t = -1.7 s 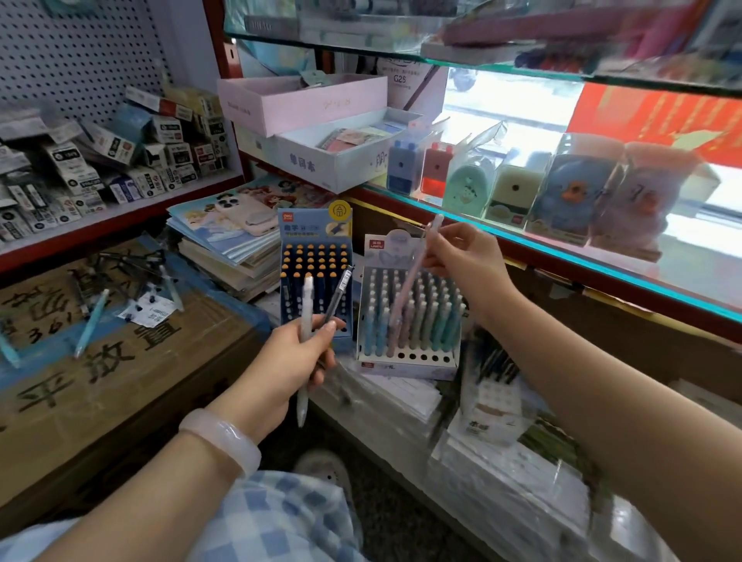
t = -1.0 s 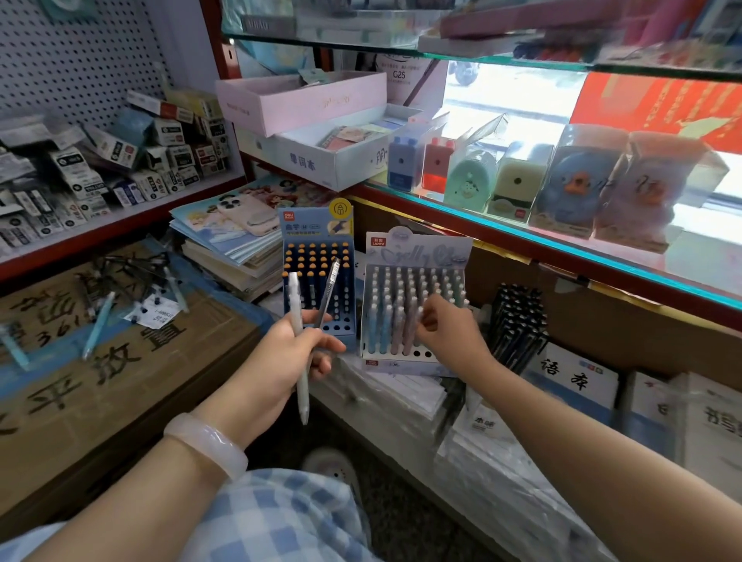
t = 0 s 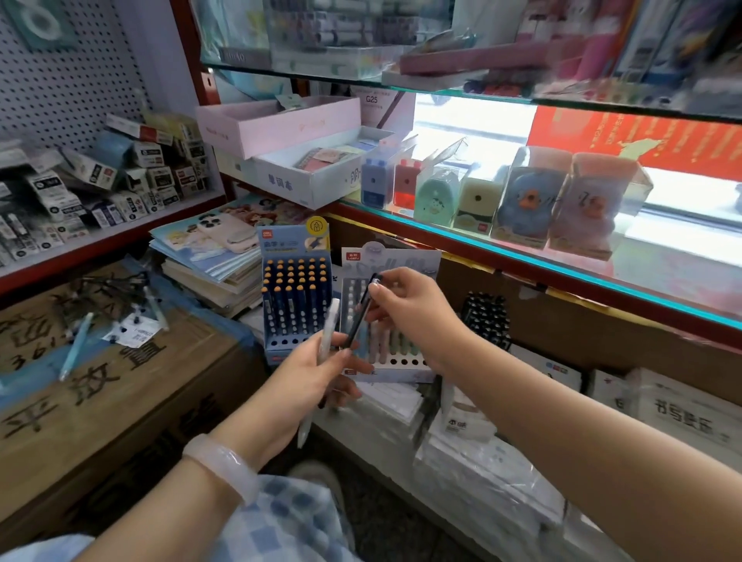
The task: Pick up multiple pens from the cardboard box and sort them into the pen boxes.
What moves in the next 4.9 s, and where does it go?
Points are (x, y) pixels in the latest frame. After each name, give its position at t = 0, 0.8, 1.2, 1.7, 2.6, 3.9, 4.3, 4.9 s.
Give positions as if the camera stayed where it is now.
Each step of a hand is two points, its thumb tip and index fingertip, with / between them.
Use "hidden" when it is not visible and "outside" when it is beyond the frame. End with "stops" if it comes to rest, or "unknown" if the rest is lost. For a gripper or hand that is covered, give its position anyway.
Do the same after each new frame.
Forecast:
black gel pen: (357, 321) (497, 349) (488, 358) (483, 352) hidden hidden hidden hidden
white pen: (319, 369) (362, 350) (348, 365) (355, 339) (416, 324) hidden hidden hidden
teal pen: (77, 345) (77, 345) (77, 345) (77, 345) (77, 345) (77, 345) (77, 345) (79, 328)
teal pen: outside outside outside outside outside outside outside (22, 336)
left hand: (349, 346)/(361, 345) (381, 329)/(382, 340) (353, 342)/(364, 342) (347, 349)/(358, 333) (300, 327)/(304, 309) (184, 358)/(183, 343) (27, 396)/outside (94, 329)/(47, 332)
right hand: (373, 284)/(370, 281) (501, 328)/(506, 319) (486, 351)/(493, 354) (477, 319)/(489, 316) (422, 291)/(420, 286) (273, 278)/(275, 254) (160, 310)/(156, 285) (139, 293)/(132, 281)

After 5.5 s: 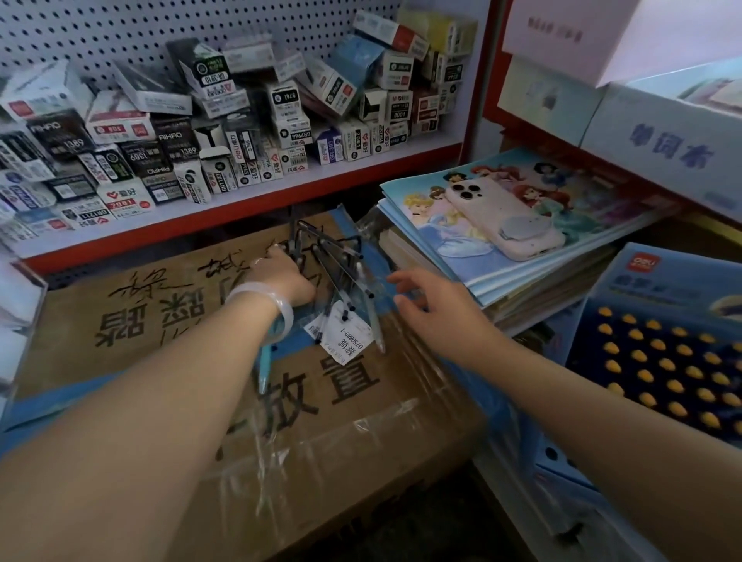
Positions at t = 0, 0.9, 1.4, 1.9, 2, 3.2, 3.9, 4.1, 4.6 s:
teal pen: (268, 308) (245, 308) (207, 313) (256, 275) (300, 287) outside hidden outside hidden
teal pen: (265, 357) (212, 414) (223, 404) (262, 407) (260, 441) outside hidden hidden hidden
black gel pen: hidden hidden hidden (256, 242) (307, 253) outside hidden hidden outside
black gel pen: hidden hidden hidden (278, 238) (337, 247) outside hidden outside hidden
black gel pen: hidden (251, 325) (216, 325) (252, 299) (284, 326) outside outside outside outside
left hand: (312, 288)/(269, 248) (257, 305)/(245, 302) (219, 308)/(216, 307) (273, 278)/(282, 259) (312, 296)/(331, 285) outside unknown
right hand: (395, 289)/(385, 269) (431, 332)/(415, 308) (405, 335)/(391, 311) (381, 333)/(368, 317) (388, 311)/(373, 302) unknown

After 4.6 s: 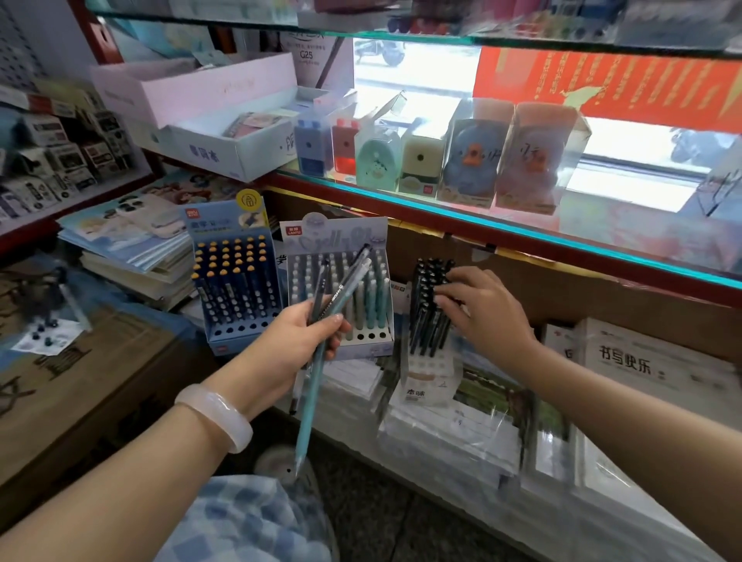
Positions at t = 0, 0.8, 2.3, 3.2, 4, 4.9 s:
teal pen: (335, 306) (330, 298) (334, 307) (330, 307) (391, 293) (367, 309)
teal pen: (310, 408) (299, 404) (303, 413) (303, 414) (307, 387) (304, 371)
black gel pen: (347, 278) (465, 298) (450, 321) (447, 331) hidden hidden
black gel pen: (310, 336) (299, 332) (303, 338) (301, 338) (276, 342) (268, 323)
left hand: (340, 315)/(351, 317) (331, 307)/(345, 293) (332, 319)/(347, 302) (332, 318)/(346, 308) (291, 325)/(311, 301) (286, 294)/(303, 283)
right hand: (436, 296)/(434, 284) (464, 246)/(471, 246) (449, 284)/(458, 291) (443, 288)/(453, 301) (400, 257)/(402, 247) (375, 285)/(371, 285)

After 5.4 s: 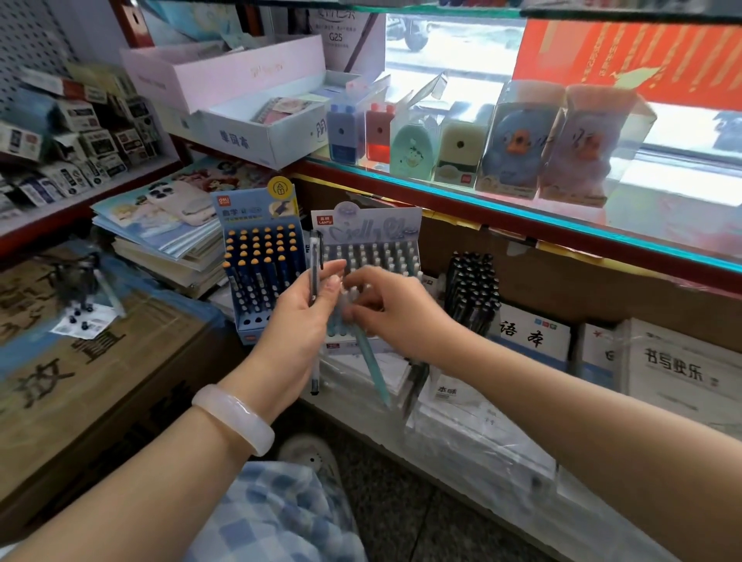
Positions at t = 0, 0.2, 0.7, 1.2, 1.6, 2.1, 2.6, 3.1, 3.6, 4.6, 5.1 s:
teal pen: (368, 353) (418, 298) (418, 297) (417, 298) (417, 299) (415, 303) (421, 310) (421, 310) (421, 310) hidden hidden
black gel pen: (315, 309) (299, 305) (296, 314) (294, 320) (294, 325) (302, 326) (370, 303) (470, 304) (463, 320) hidden hidden
left hand: (333, 274)/(349, 257) (317, 268)/(340, 260) (313, 275)/(333, 264) (304, 278)/(328, 273) (305, 282)/(327, 274) (302, 302)/(320, 301) (370, 316)/(379, 311) (367, 324)/(362, 289) (353, 336)/(347, 299) (143, 333)/(138, 310) (50, 297)/(28, 291)
right hand: (344, 305)/(335, 278) (408, 258)/(404, 231) (418, 261)/(422, 251) (418, 266)/(421, 257) (418, 266)/(421, 257) (417, 278)/(415, 277) (375, 274)/(369, 261) (483, 271)/(480, 256) (471, 298)/(468, 284) (251, 284)/(241, 256) (109, 279)/(107, 266)

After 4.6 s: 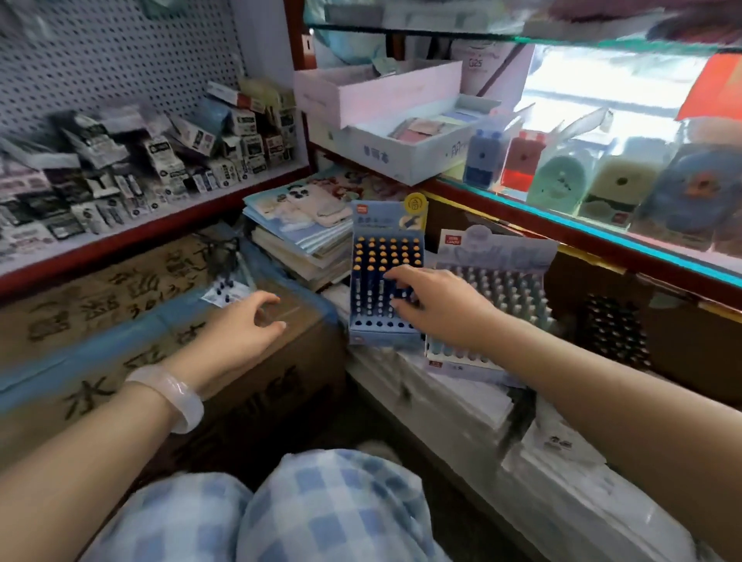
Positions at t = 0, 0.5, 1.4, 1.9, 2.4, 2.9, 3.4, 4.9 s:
pale gray-green pen: (247, 272) (247, 272) (247, 272) (247, 272) (230, 282) (209, 295) (287, 306) (434, 367)
black gel pen: hidden hidden hidden hidden hidden (230, 261) (315, 246) (591, 389)
black gel pen: hidden hidden hidden hidden hidden (214, 245) (294, 223) (460, 294)
left hand: (287, 318)/(282, 296) (211, 271)/(194, 263) (215, 249)/(219, 252) (237, 259)/(204, 252) (220, 280)/(208, 262) (231, 261)/(236, 260) (321, 256)/(321, 253) (484, 327)/(495, 328)
right hand: (389, 293)/(380, 265) (257, 265)/(255, 253) (263, 258)/(258, 252) (260, 269)/(255, 258) (271, 275)/(266, 262) (272, 260)/(266, 261) (330, 212)/(328, 227) (594, 367)/(609, 376)

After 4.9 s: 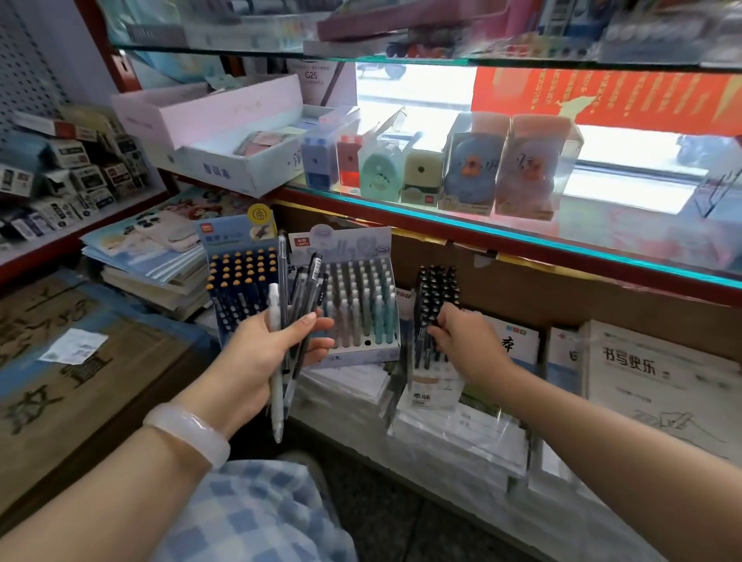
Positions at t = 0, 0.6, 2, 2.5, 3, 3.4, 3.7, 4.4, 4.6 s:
pale gray-green pen: (276, 362) (297, 366) (279, 366) (295, 368) (301, 369) (287, 366) (280, 370) (284, 376) (296, 390)
black gel pen: (304, 313) (331, 316) (450, 339) hidden hidden hidden hidden hidden hidden
black gel pen: (305, 336) (326, 337) (306, 322) (335, 324) (370, 297) (473, 314) (463, 333) (453, 343) hidden
black gel pen: (284, 290) (313, 290) (291, 298) (325, 293) (340, 291) (317, 286) (304, 289) (317, 294) (343, 307)
black gel pen: (293, 319) (320, 323) (300, 322) (329, 320) (339, 319) (318, 317) (308, 314) (315, 323) (333, 332)
left hand: (313, 313)/(323, 312) (337, 318)/(347, 317) (308, 315)/(317, 317) (334, 323)/(344, 324) (345, 326)/(357, 325) (324, 320)/(331, 318) (312, 319)/(320, 318) (316, 328)/(331, 322) (334, 345)/(351, 337)
right hand: (429, 325)/(441, 330) (346, 286)/(344, 289) (449, 316)/(457, 319) (384, 280)/(382, 275) (392, 261)/(388, 261) (474, 281)/(486, 265) (464, 312)/(472, 301) (449, 332)/(461, 325) (415, 274)/(420, 275)

